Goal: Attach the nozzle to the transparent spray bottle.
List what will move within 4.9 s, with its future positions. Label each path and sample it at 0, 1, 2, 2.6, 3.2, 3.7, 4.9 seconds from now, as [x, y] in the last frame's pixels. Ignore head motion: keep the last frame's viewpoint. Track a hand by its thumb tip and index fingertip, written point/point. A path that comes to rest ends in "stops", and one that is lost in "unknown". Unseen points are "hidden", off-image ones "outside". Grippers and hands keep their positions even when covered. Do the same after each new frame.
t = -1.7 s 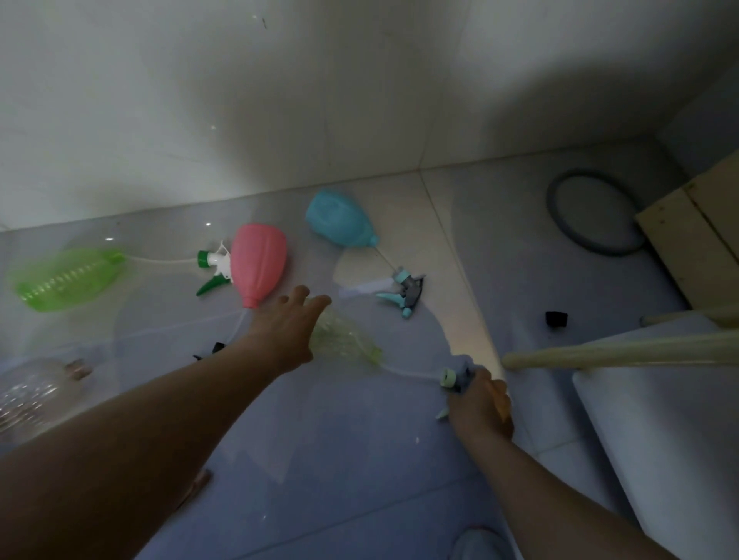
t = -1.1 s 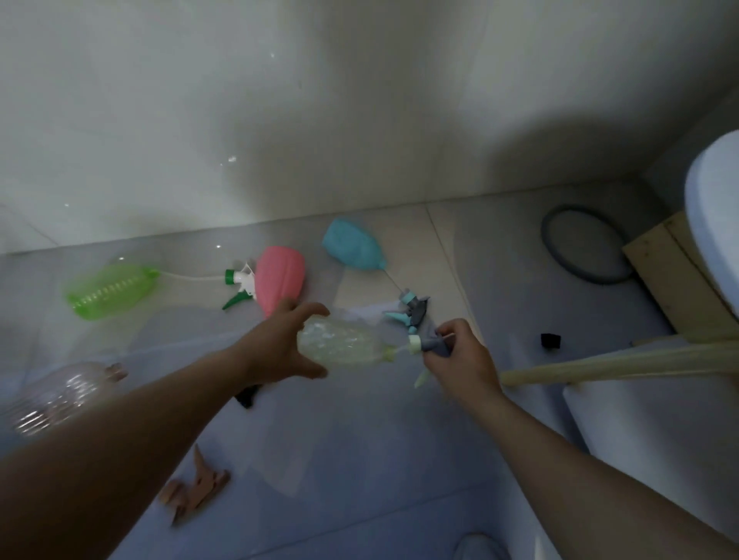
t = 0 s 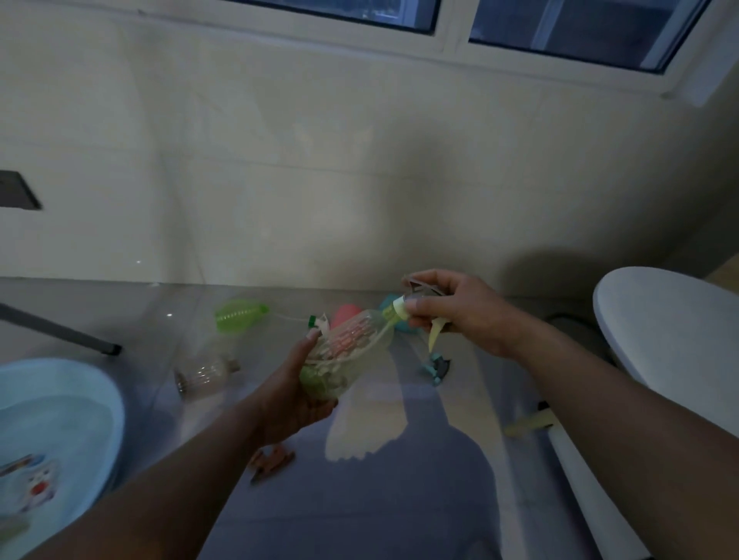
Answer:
pale yellow transparent bottle: [344, 352] [369, 339] [385, 327] [386, 317] [387, 307] [366, 296] [377, 314]
gray nozzle with pale yellow trigger: [425, 300] [425, 246] [453, 234] [453, 225] [458, 231] [457, 236] [439, 238]
left hand: [321, 333]/[352, 364] [361, 329]/[388, 373] [352, 320]/[411, 367] unknown
right hand: [408, 307]/[405, 287] [398, 272]/[398, 266] [432, 257]/[420, 252] [430, 253]/[423, 248] [421, 248]/[423, 245] [416, 244]/[417, 245] [409, 261]/[411, 258]

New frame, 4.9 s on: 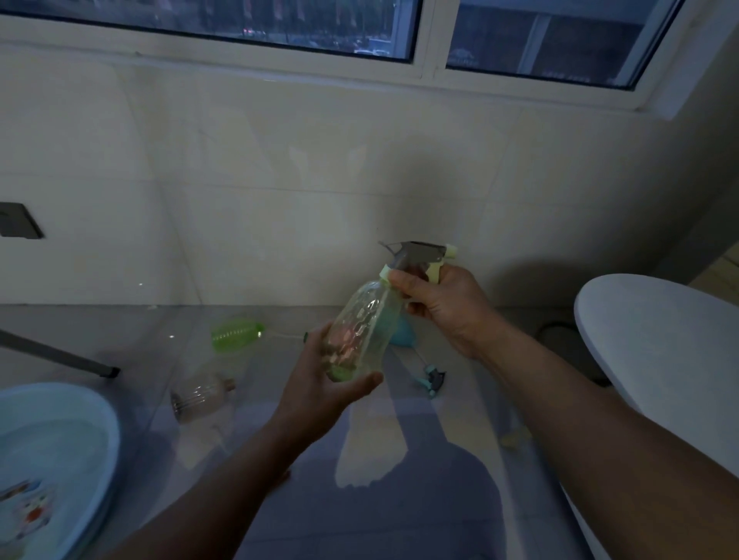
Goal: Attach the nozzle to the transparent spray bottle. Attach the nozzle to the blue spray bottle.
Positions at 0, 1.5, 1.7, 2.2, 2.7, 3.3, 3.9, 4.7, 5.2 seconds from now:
pale yellow transparent bottle: [363, 329] [392, 359] [386, 363] stops
gray nozzle with pale yellow trigger: [418, 255] [391, 328] [386, 334] [395, 333] stops
blue bottle: [402, 331] [402, 331] [402, 331] [402, 331] [402, 331] [402, 338] [400, 280] [364, 269] [363, 267]
gray nozzle with blue trigger: [433, 380] [433, 380] [433, 380] [433, 380] [429, 380] [434, 371] [442, 292] [432, 285] [429, 275]
left hand: [379, 379]/[345, 324] [317, 383]/[316, 357] [304, 370]/[306, 349] [309, 371]/[315, 351] [363, 322]/[381, 300] [384, 336]/[402, 309] [388, 271]/[389, 262] [345, 261]/[352, 242] [343, 241]/[350, 263]
right hand: [389, 278]/[391, 275] [386, 345]/[398, 336] [380, 351]/[393, 340] [382, 360]/[398, 346] [433, 358]/[444, 350] [425, 367]/[437, 373] [439, 295]/[441, 284] [408, 265]/[413, 277] [403, 250]/[404, 265]

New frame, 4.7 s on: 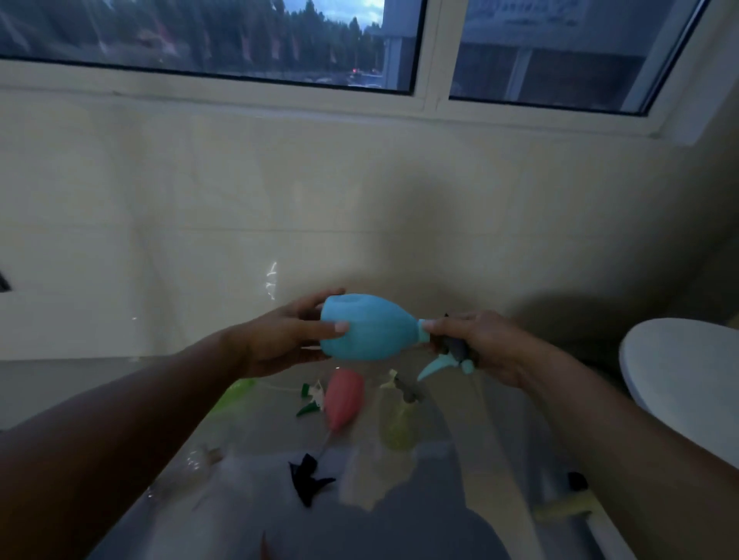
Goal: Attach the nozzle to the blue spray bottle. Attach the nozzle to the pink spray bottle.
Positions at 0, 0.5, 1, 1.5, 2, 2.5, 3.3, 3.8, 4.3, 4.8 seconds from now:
pale yellow transparent bottle: [398, 425] [398, 425] [398, 425] [398, 425] [398, 425] [398, 425] [412, 411] stops
gray nozzle with pale yellow trigger: [402, 387] [402, 387] [402, 387] [402, 387] [402, 387] [402, 387] [425, 358] [425, 356] [417, 362] [417, 362]
blue bottle: [369, 327] [368, 326] [375, 319] [386, 333] [373, 326] [444, 326] [449, 406] [450, 407] [452, 413] [452, 413]
gray nozzle with blue trigger: [454, 349] [450, 339] [453, 339] [458, 361] [440, 306] [479, 284] [459, 370] [469, 374] [462, 376] [462, 376]
left hand: [347, 326]/[354, 298] [345, 300]/[353, 322] [334, 293]/[350, 324] [355, 328]/[361, 315] [348, 314]/[361, 331] [403, 363]/[394, 375] [434, 364]/[430, 355] [433, 363]/[415, 354] [311, 417]/[315, 401] [318, 466]/[313, 443]
right hand: [423, 325]/[430, 340] [417, 310]/[418, 324] [427, 315]/[427, 328] [432, 336]/[436, 347] [450, 288]/[429, 291] [470, 299]/[473, 302] [460, 378]/[454, 380] [454, 382]/[470, 380] [436, 347]/[452, 342] [326, 483]/[343, 464]

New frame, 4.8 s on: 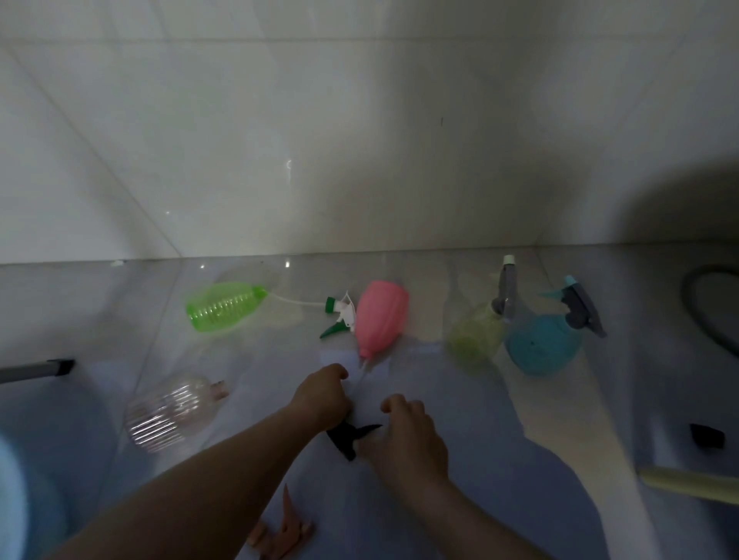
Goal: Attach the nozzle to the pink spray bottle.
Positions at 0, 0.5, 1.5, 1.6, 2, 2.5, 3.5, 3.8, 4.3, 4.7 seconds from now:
pink bottle: [380, 316] [396, 321] [387, 369] [374, 366] [337, 318] [400, 301] [422, 288] [410, 325] [504, 401] [490, 400]
black nozzle: [350, 436] [396, 408] [465, 394] [463, 381] [457, 312] [533, 305] [543, 305] [531, 297] [520, 363] [504, 364]
left hand: [348, 403]/[341, 372] [399, 309]/[390, 260] [402, 341]/[378, 350] [389, 333]/[369, 355] [336, 256]/[324, 335] [373, 230]/[412, 281] [393, 297]/[397, 250] [397, 288]/[393, 279] [355, 334]/[335, 304] [331, 374]/[315, 343]
right hand: [360, 437]/[381, 408] [394, 416]/[429, 386] [454, 397]/[492, 378] [450, 392]/[506, 363] [455, 342]/[461, 319] [528, 304]/[509, 301] [544, 298]/[533, 310] [529, 296]/[525, 304] [540, 383]/[530, 367] [537, 381]/[523, 367]

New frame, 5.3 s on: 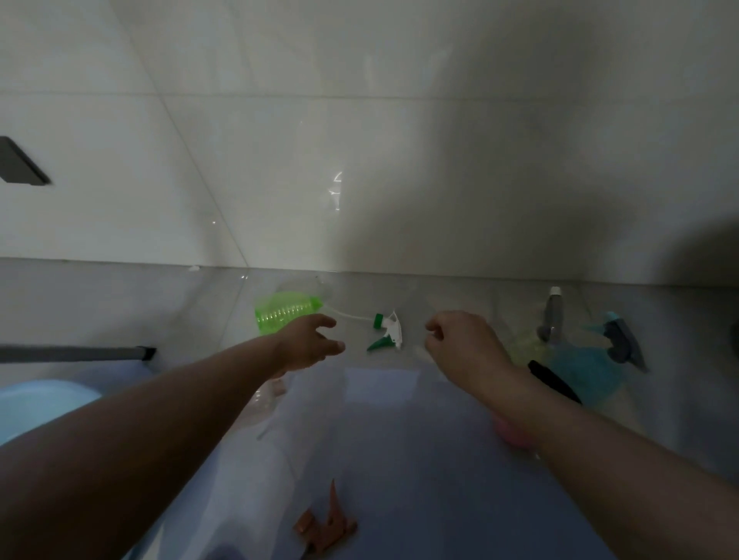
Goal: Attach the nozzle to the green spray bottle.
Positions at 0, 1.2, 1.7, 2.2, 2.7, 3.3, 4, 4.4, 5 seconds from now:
green ribbed bottle: [285, 311] [294, 312] [323, 292] [402, 267] [459, 266] [478, 267] [493, 271] [404, 245] [411, 261]
white nozzle with green trigger: [389, 329] [389, 338] [403, 290] [527, 244] [634, 293] [649, 301] [666, 322] [582, 192] [603, 189]
left hand: [343, 348]/[333, 325] [285, 341]/[280, 294] [303, 327]/[320, 274] [380, 275]/[385, 256] [435, 211]/[433, 259] [425, 193]/[435, 265] [440, 300]/[453, 209] [377, 168]/[398, 256] [374, 196]/[415, 270]
right hand: [433, 334]/[435, 336] [387, 340]/[391, 330] [407, 295]/[402, 281] [530, 247]/[512, 214] [606, 246]/[591, 226] [624, 254]/[609, 253] [608, 301]/[594, 310] [643, 234]/[569, 234] [536, 227]/[534, 244]

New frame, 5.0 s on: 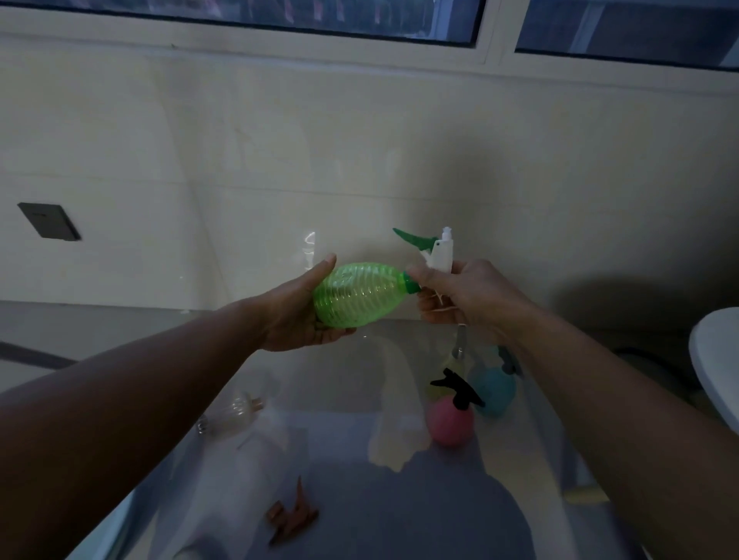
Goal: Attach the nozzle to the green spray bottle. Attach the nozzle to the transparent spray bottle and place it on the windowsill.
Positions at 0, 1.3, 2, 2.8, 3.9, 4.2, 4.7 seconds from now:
green ribbed bottle: [359, 294] [384, 383] stops
white nozzle with green trigger: [435, 256] [380, 345] [390, 352] stops
clear pinkish ribbed bottle: [229, 415] [229, 415] [238, 411] [267, 389] [374, 294] [376, 295] [362, 323]
copper brown nozzle: [291, 516] [291, 516] [297, 506] [328, 452] [451, 278] [463, 277] [458, 306]
left hand: [337, 256]/[361, 299] [250, 404]/[253, 365] [229, 440]/[232, 386] [266, 418]/[265, 368] [373, 276]/[372, 268] [365, 243]/[384, 292] [355, 276]/[368, 338]
right hand: [408, 272]/[415, 282] [387, 350]/[390, 340] outside/[297, 499] [322, 461]/[314, 433] [451, 289]/[441, 267] [468, 293]/[457, 267] [450, 335]/[441, 297]

